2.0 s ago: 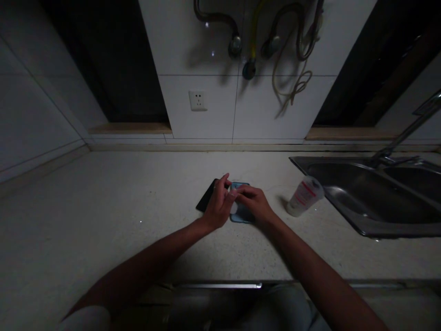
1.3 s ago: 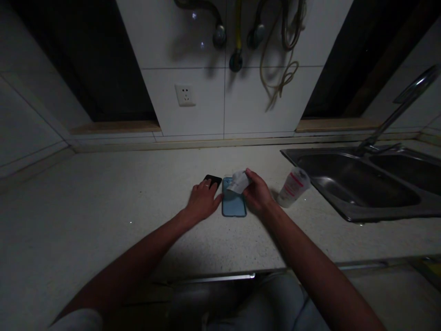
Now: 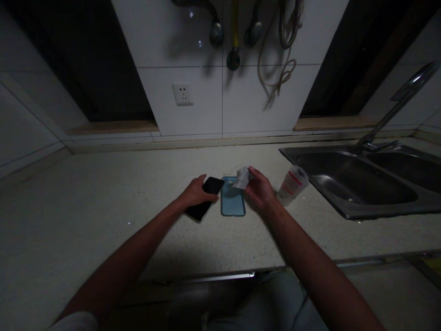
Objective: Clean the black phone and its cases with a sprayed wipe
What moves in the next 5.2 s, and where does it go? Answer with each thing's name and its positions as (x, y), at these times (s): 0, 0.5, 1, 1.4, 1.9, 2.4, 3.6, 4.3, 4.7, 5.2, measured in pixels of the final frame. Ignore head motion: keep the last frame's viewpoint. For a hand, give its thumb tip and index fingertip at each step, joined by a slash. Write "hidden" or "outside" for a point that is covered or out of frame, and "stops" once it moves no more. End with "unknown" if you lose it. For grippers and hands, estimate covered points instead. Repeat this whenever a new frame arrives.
black phone: (205, 199) (204, 186) (220, 197) (223, 199) stops
white wipe: (241, 178) (241, 178) (239, 177) (219, 187) (223, 184) (219, 191) stops
left hand: (217, 197)/(208, 176) (208, 174)/(210, 177) (216, 177)/(233, 187) (216, 175)/(234, 185) (218, 175)/(234, 184) (218, 177)/(234, 184) (223, 183)/(232, 189) (224, 185)/(232, 188) stops
right hand: (247, 167)/(247, 169) (248, 167)/(248, 169) (242, 170)/(244, 175) (221, 196)/(216, 190) (224, 191)/(219, 188) (222, 196)/(216, 193) (223, 192)/(219, 191) stops

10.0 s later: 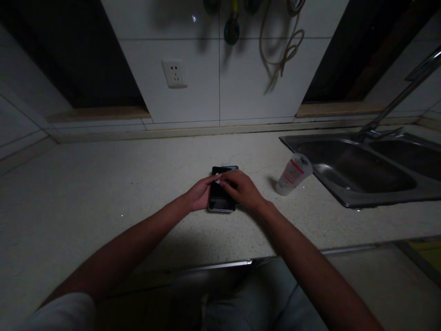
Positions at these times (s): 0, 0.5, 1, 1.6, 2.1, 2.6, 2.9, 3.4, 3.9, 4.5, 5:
white wipe: (218, 179) (218, 179) (218, 180) (218, 179) (219, 179) (225, 172) (215, 183) (221, 178) (216, 179) (223, 170) (214, 191)
left hand: (222, 176)/(231, 180) (223, 177)/(231, 179) (222, 177)/(230, 179) (223, 177)/(231, 179) (222, 177)/(231, 180) (222, 177)/(229, 180) (223, 176)/(230, 180) (222, 175)/(229, 179) (217, 170)/(233, 176) stops
right hand: (221, 183)/(218, 183) (221, 184)/(218, 183) (221, 183)/(219, 184) (221, 184)/(218, 184) (221, 184)/(218, 183) (227, 178)/(224, 177) (219, 186)/(216, 187) (222, 181)/(220, 183) (216, 188)/(211, 177) (225, 177)/(219, 175) (216, 193)/(216, 199)

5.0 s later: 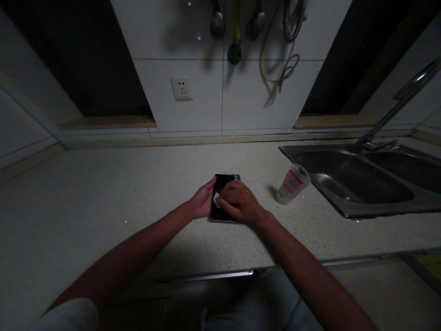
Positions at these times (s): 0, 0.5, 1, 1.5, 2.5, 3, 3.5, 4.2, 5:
white wipe: (217, 199) (228, 179) (220, 192) (225, 189) (226, 189) (232, 181) stops
left hand: (218, 178)/(233, 183) (221, 181)/(233, 186) (223, 183)/(230, 186) (224, 184)/(234, 188) (222, 183)/(230, 191) (222, 182)/(231, 192) stops
right hand: (218, 201)/(219, 207) (229, 183)/(227, 182) (221, 195)/(217, 193) (227, 187)/(223, 191) (228, 186)/(224, 190) (234, 179)/(229, 182) stops

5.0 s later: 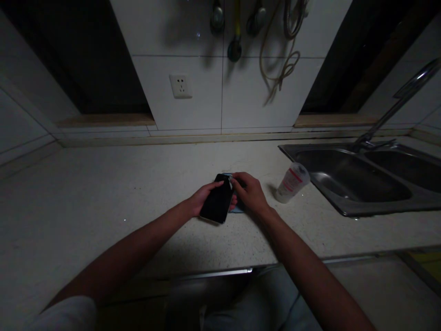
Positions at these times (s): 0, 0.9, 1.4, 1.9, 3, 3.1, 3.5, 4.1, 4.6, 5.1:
white wipe: (231, 182) (231, 181) (222, 184) (210, 202) (219, 194) (222, 189) (232, 177) (252, 175) stops
left hand: (223, 183)/(233, 190) (223, 181)/(231, 191) (213, 174)/(230, 190) (211, 173)/(224, 186) (210, 176)/(223, 183) (210, 175)/(223, 182) (211, 175)/(229, 184) stops
right hand: (233, 180)/(229, 179) (232, 178)/(230, 179) (225, 188)/(220, 189) (213, 206)/(208, 208) (223, 197)/(221, 201) (225, 191)/(222, 193) (235, 179)/(231, 179) (255, 172)/(252, 172) (246, 181)/(241, 180) (232, 191)/(230, 194)

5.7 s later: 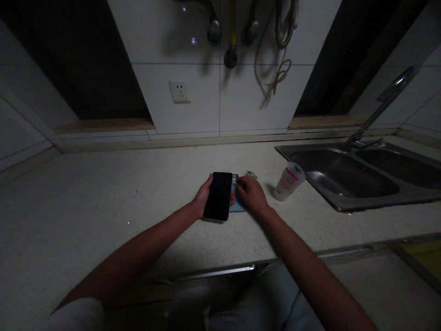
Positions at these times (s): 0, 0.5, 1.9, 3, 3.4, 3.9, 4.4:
left hand: (212, 176)/(231, 185) (214, 176)/(231, 187) (216, 177)/(233, 187) (217, 178)/(235, 187) stops

